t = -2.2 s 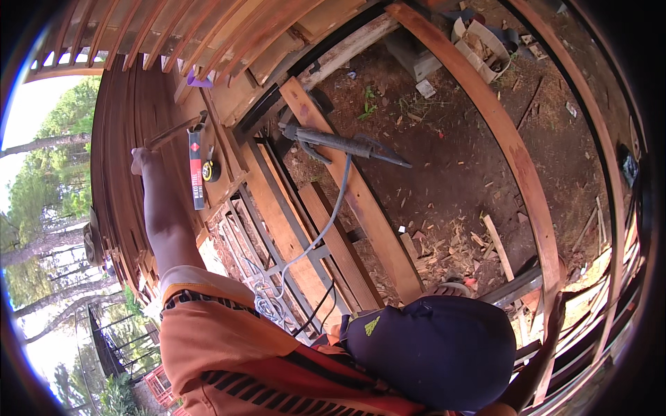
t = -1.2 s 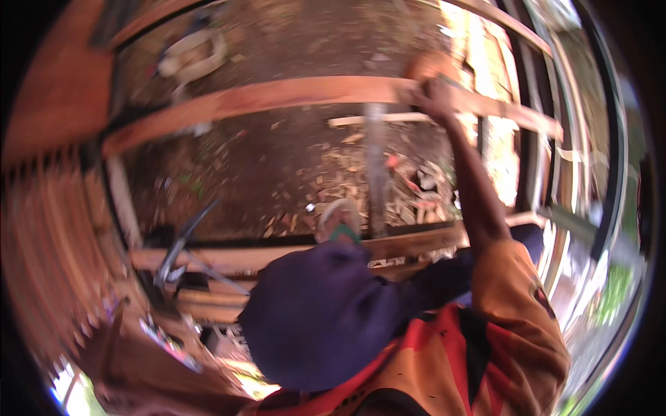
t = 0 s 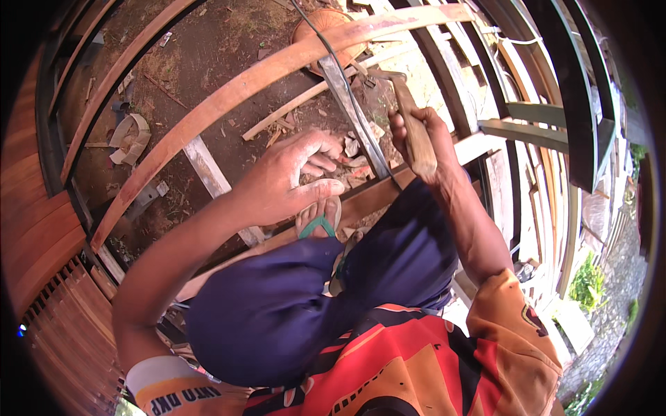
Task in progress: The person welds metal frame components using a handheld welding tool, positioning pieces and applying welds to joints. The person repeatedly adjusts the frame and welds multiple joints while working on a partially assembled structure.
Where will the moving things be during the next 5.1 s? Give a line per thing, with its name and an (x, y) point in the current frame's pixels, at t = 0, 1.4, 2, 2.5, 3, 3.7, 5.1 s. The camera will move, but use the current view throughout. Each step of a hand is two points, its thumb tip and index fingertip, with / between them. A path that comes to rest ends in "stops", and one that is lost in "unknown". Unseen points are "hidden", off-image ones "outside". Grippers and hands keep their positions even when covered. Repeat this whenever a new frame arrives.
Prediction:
wooden-handled hatchet: (406, 107) (380, 81) (388, 126) (386, 136) (377, 137) (364, 97) (366, 86)
short silver metal bar: (354, 116) (341, 119) (349, 124) (344, 125) (343, 124) (342, 125) (337, 124)
left hand: (334, 180)/(333, 146) (323, 116)/(352, 119) (357, 104)/(349, 110) (347, 105)/(343, 106) (347, 100)/(343, 103) (359, 117)/(331, 126) (370, 145)/(348, 128)
right hand: (405, 111)/(388, 114) (388, 113)/(398, 103) (402, 127)/(402, 119) (397, 119)/(396, 117) (394, 126)/(394, 122) (383, 113)/(389, 113) (382, 108)/(388, 107)

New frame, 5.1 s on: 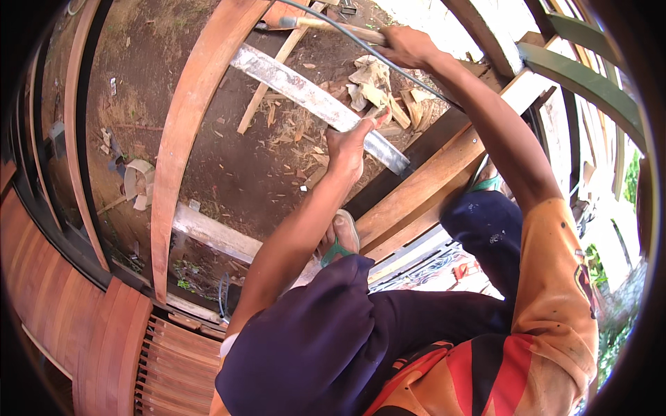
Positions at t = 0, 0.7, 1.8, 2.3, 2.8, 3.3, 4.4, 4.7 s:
wooden-handled hatchet: (343, 30) (355, 35) (353, 67) (481, 124) (440, 81) (352, 58) (406, 103) (400, 96)
short silver metal bar: (323, 106) (328, 103) (336, 101) (339, 98) (335, 102) (324, 107) (335, 114) (332, 109)
left hand: (377, 122)/(342, 97) (379, 119)/(372, 115) (379, 114)/(376, 108) (354, 102)/(372, 104) (347, 104)/(364, 111) (388, 138)/(381, 118) (286, 75)/(296, 90) (283, 77)/(299, 84)
right hand: (378, 54)/(387, 47) (384, 56)/(396, 53) (385, 101)/(394, 81) (489, 170)/(482, 122) (469, 122)/(464, 93) (373, 60)/(380, 57) (420, 76)/(423, 72) (411, 77)/(414, 72)

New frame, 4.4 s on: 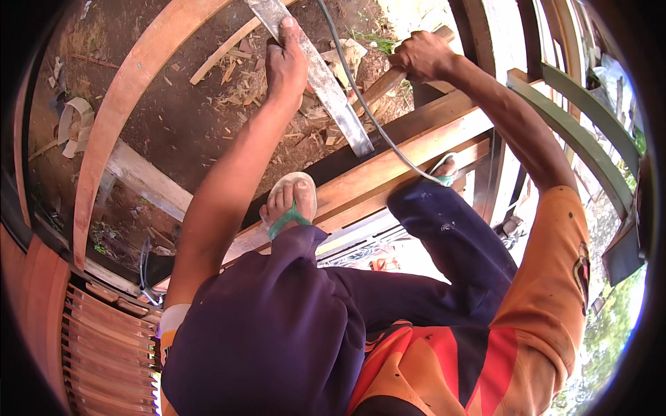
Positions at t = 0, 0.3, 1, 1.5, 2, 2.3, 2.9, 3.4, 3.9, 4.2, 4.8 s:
wooden-handled hatchet: (382, 85) (376, 78) (379, 86) (374, 80) (378, 90) (379, 90) (370, 82) (324, 24) (309, 33) (312, 28) (310, 25)
short silver metal bar: (317, 73) (315, 69) (316, 73) (316, 77) (319, 79) (318, 77) (305, 68) (300, 73) (297, 74) stops
left hand: (291, 19)/(282, 41) (285, 21)/(287, 37) (275, 22)/(284, 25) (273, 20)/(285, 27) (270, 21)/(281, 25) (265, 26)/(265, 30) (263, 25)/(271, 27) (335, 77)/(322, 66) (331, 82)/(315, 69) (333, 87)/(313, 64) (331, 85)/(318, 68)
right hand: (404, 66)/(407, 64) (394, 64)/(398, 61) (403, 66)/(402, 62) (403, 65)/(402, 64) (397, 76)/(399, 74) (400, 76)/(401, 72) (395, 68)/(400, 67) (362, 38)/(366, 38) (338, 49)/(345, 43) (337, 45)/(342, 35) (330, 43)/(335, 33)

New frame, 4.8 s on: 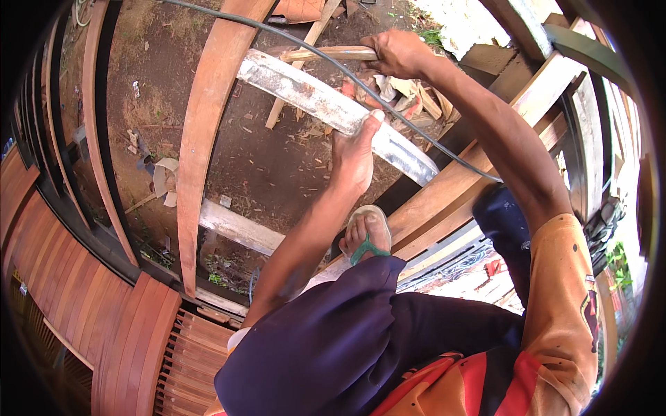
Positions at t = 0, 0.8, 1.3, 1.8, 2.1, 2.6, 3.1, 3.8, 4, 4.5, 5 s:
wooden-handled hatchet: (338, 53) (444, 78) (444, 89) (494, 79) (430, 46) (372, 65) (472, 62) (432, 45) (455, 5) outside (376, 43)
short silver metal bar: (338, 111) (349, 124) (333, 105) (344, 106) (346, 108) (351, 104) (351, 107) (341, 108) (343, 116) stops
left hand: (377, 110)/(361, 95) (363, 83)/(361, 81) (362, 88)/(357, 85) (320, 60)/(338, 65) (306, 85)/(350, 65) (307, 85)/(356, 63) (371, 81)/(360, 79) (376, 91)/(377, 86) (354, 146)/(355, 143) (305, 290)/(310, 278) (357, 117)/(359, 115)
right hand: (365, 63)/(367, 51) (463, 53)/(467, 50) (474, 75)/(478, 73) (509, 128)/(518, 112) (445, 93)/(448, 57) (393, 115)/(394, 75) (524, 106)/(510, 63) (470, 39)/(459, 31) (500, 35)/(505, 18) (509, 28)/(503, 18) (373, 69)/(370, 55)

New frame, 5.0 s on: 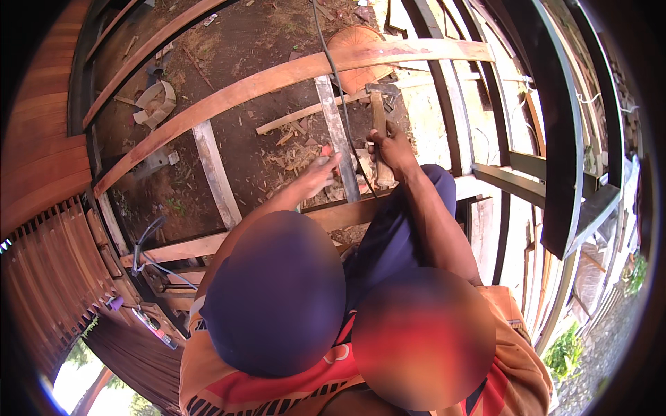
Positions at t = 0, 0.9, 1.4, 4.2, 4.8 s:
wooden-handled hatchet: (379, 120) (431, 115) (460, 196) hidden hidden
black welding electrode holder: (145, 239) (145, 239) (145, 239) (155, 241) (110, 285)
left hand: (337, 150)/(332, 158) (348, 157)/(340, 163) (221, 209)/(230, 209) (135, 246)/(147, 249) (100, 272)/(105, 278)
right hand: (368, 128)/(370, 124) (431, 135)/(428, 131) (448, 228)/(465, 213) unknown

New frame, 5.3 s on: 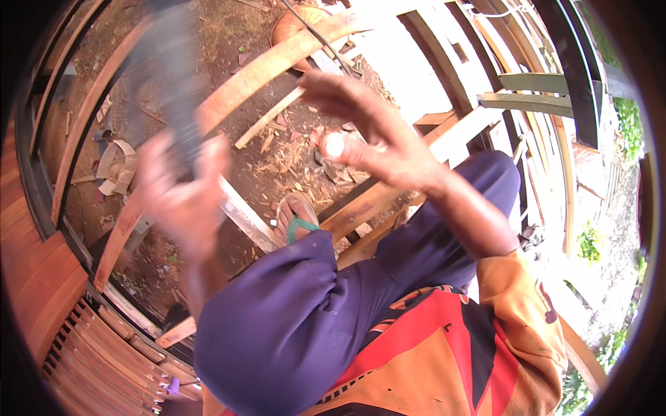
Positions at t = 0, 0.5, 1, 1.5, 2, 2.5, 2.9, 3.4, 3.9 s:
black welding electrode holder: (177, 99) (493, 138) (488, 233) (463, 211) (475, 157) (485, 151) (466, 143) (453, 147) (454, 113)
thin black cable: (328, 47) (328, 47) (422, 49) (477, 104) stops
left hand: (205, 149)/(173, 138) (358, 119)/(359, 95) (395, 24)/(394, 20) (315, 29)/(309, 14) (283, 39)/(261, 57) (275, 36)/(255, 54) (277, 37)/(249, 57) (269, 54)/(246, 74) (274, 59)/(252, 77)
right hand: (325, 139)/(320, 72) (457, 176)/(454, 157) (474, 257)/(479, 239) (452, 248)/(469, 221) (467, 210)/(490, 170) (493, 210)/(506, 155) (486, 188)/(484, 133) (474, 175)/(471, 129) (472, 163)/(470, 114)

